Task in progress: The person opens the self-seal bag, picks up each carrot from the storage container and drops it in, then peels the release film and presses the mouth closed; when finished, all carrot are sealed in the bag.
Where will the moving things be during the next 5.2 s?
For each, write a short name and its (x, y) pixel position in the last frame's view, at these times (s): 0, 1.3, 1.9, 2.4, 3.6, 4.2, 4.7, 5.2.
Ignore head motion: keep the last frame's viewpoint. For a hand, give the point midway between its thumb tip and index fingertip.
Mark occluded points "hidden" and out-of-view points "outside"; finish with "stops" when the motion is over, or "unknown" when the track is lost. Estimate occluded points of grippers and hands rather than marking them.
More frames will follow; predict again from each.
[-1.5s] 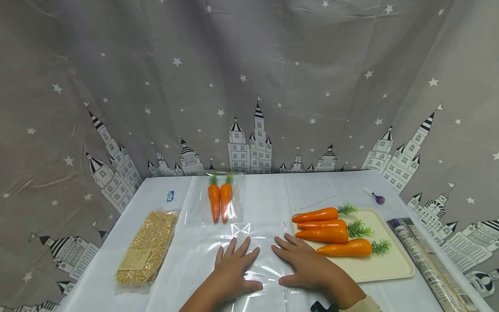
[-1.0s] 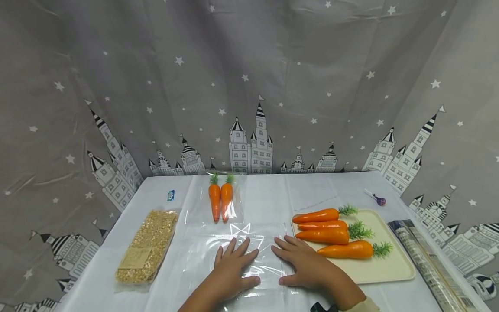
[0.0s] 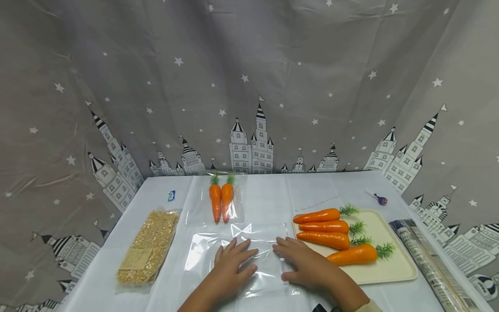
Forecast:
orange carrot with green leaves: (356, 256) (356, 256) (348, 256) (349, 257) (341, 256) (315, 256) (299, 256) (287, 259)
right hand: (266, 261) (321, 242) (342, 252) (344, 255) (341, 253) (317, 252) (300, 251) (289, 253)

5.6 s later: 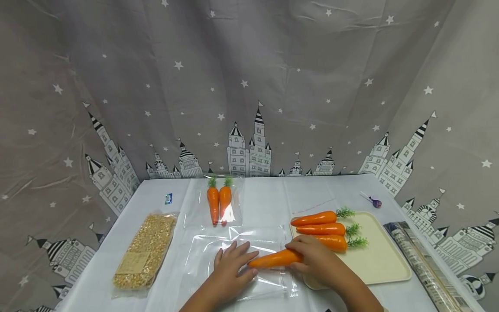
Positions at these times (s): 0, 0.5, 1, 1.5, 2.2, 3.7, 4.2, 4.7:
orange carrot with green leaves: (281, 258) (272, 261) (268, 264) (264, 265) (265, 266) (259, 269) (257, 274) (255, 277)
right hand: (277, 256) (268, 259) (262, 262) (259, 264) (267, 265) (259, 270) (257, 274) (256, 279)

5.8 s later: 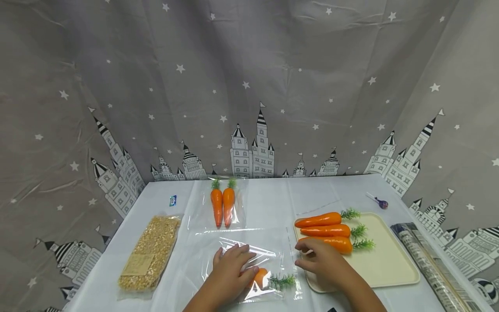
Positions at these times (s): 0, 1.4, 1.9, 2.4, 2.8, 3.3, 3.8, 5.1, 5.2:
orange carrot with green leaves: (334, 244) (334, 244) (331, 244) (331, 245) (332, 246) (331, 246) (327, 246) (308, 255) (305, 255)
right hand: (285, 254) (329, 240) (330, 244) (330, 245) (330, 246) (330, 245) (327, 245) (306, 250) (302, 250)

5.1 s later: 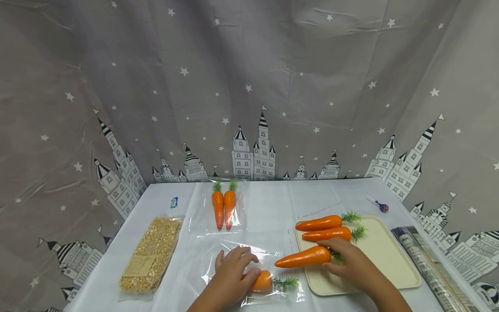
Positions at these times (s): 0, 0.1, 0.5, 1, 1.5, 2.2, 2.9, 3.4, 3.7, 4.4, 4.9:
orange carrot with green leaves: (310, 257) (306, 257) (296, 260) (285, 262) (278, 264) (271, 265) (265, 266) (263, 267) (263, 268) (261, 271) (261, 272)
right hand: (307, 252) (304, 252) (296, 255) (286, 258) (279, 260) (269, 262) (264, 265) (261, 266) (262, 266) (261, 272) (261, 273)

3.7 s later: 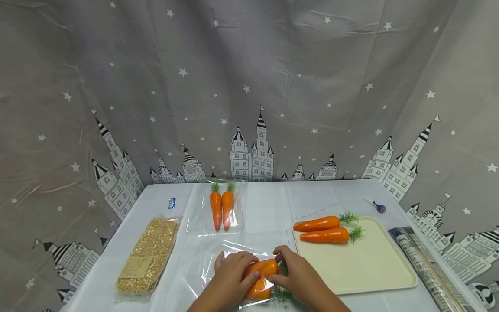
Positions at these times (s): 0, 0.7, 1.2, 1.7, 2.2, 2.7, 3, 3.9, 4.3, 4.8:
orange carrot with green leaves: (256, 292) (255, 293) (255, 293) (255, 293) (256, 288) (257, 280) (258, 277) stops
orange carrot with green leaves: (261, 269) (259, 272) (259, 272) (259, 272) (258, 269) (257, 261) (258, 259) (251, 261) (248, 265) (248, 265)
clear self-seal plastic bag: (244, 274) (244, 275) (244, 276) (244, 275) (245, 275) (246, 273) (247, 273) (254, 272) stops
left hand: (251, 267) (251, 268) (252, 268) (251, 268) (249, 265) (245, 257) (244, 254) (235, 258) (227, 245) (229, 250)
right hand: (260, 267) (259, 272) (259, 273) (260, 273) (270, 262) (273, 283) (257, 290) (264, 272) (267, 269) (268, 267)

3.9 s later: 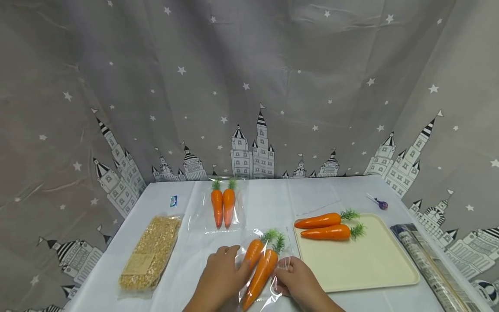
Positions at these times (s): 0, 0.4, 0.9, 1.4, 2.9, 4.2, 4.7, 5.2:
orange carrot with green leaves: (262, 275) (262, 275) (262, 275) (262, 275) (263, 271) (271, 264) (275, 261) (280, 268)
orange carrot with green leaves: (251, 258) (248, 262) (249, 262) (249, 262) (248, 263) (256, 261) (259, 259) (262, 269)
clear self-seal plastic bag: (254, 270) (255, 268) (256, 267) (256, 267) (256, 264) (264, 259) (266, 256) (269, 257)
left hand: (236, 255) (228, 242) (230, 247) (231, 253) (231, 250) (232, 242) (232, 236) (231, 235)
right hand: (265, 269) (267, 267) (268, 265) (269, 267) (271, 262) (282, 249) (288, 239) (292, 231)

